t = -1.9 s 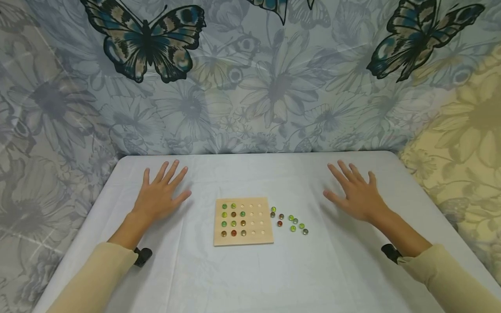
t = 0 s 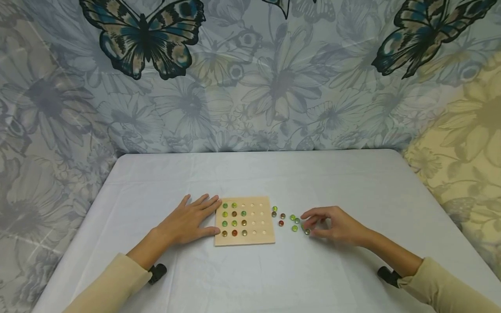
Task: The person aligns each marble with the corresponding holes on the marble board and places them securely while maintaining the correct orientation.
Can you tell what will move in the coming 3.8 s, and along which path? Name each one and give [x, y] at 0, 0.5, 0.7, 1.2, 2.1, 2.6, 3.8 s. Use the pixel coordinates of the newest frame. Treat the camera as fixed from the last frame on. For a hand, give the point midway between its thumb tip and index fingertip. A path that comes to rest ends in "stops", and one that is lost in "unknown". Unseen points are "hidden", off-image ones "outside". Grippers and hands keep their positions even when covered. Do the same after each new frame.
dark gray-green glass marble: [307, 231] [307, 231] [307, 231] [308, 231] [301, 229] [289, 228] [271, 231]
right hand: [313, 228] [314, 229] [314, 229] [313, 231] [305, 228] [294, 226] [276, 232]

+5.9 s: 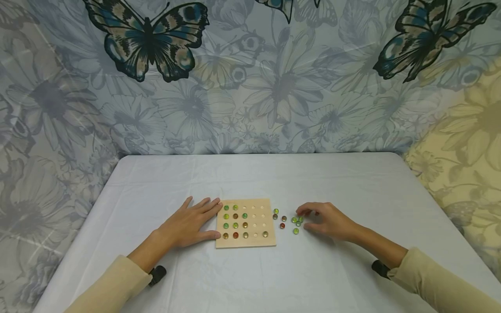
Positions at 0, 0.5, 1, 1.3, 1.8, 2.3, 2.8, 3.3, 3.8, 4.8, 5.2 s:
light green glass marble: [301, 220] [301, 220] [302, 219] [300, 214] [287, 218] [272, 223] [259, 232] [256, 233] stops
right hand: [307, 221] [306, 219] [306, 219] [305, 215] [292, 217] [276, 223] [264, 231] [259, 234] [264, 229] [303, 216] [304, 222]

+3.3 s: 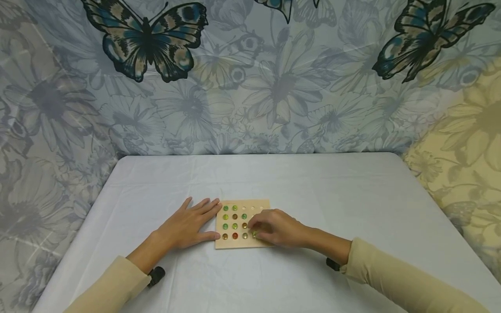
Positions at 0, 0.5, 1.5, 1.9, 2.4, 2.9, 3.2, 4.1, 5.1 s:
blue-green glass marble: [298, 224] [298, 224] [298, 224] [298, 224] [297, 224] [297, 221] [293, 215] [266, 222] [264, 225]
right hand: [259, 234] [263, 229] [303, 217] [303, 222] [303, 222] [302, 219] [297, 214] [271, 222] [287, 211]

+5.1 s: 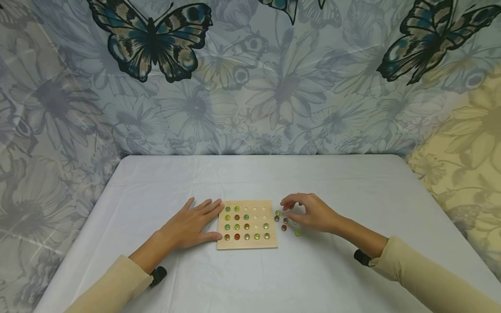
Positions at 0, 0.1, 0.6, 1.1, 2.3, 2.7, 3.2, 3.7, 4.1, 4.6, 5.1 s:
light green glass marble: [296, 222] [296, 222] [296, 222] [296, 221] [271, 215] [261, 221] [257, 225] stops
right hand: [290, 213] [295, 214] [301, 221] [300, 220] [276, 216] [266, 221] [261, 224] [267, 221] [283, 220] [299, 227] [303, 232]

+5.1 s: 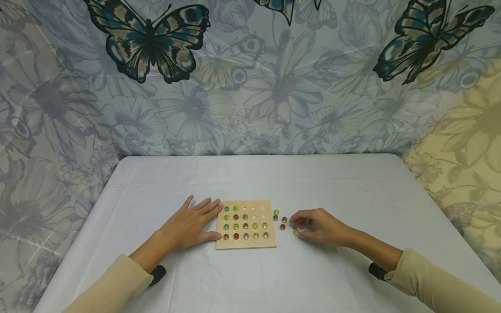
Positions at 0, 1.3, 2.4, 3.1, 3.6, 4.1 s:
light green glass marble: [297, 232] [286, 219] [265, 214] stops
right hand: [302, 231] [292, 218] [269, 214] [275, 211] [289, 215] [289, 219]

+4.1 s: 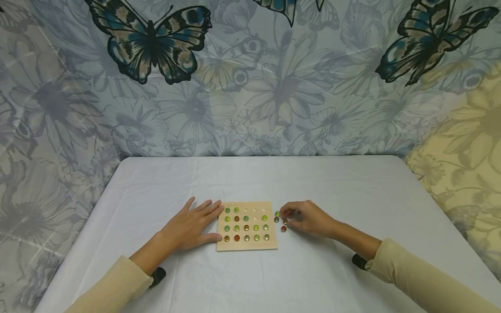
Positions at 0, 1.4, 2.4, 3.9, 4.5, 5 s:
brown glass marble: [285, 221] [271, 212] [255, 215] stops
right hand: [290, 221] [276, 213] [259, 216] [288, 223] [288, 229] [287, 229]

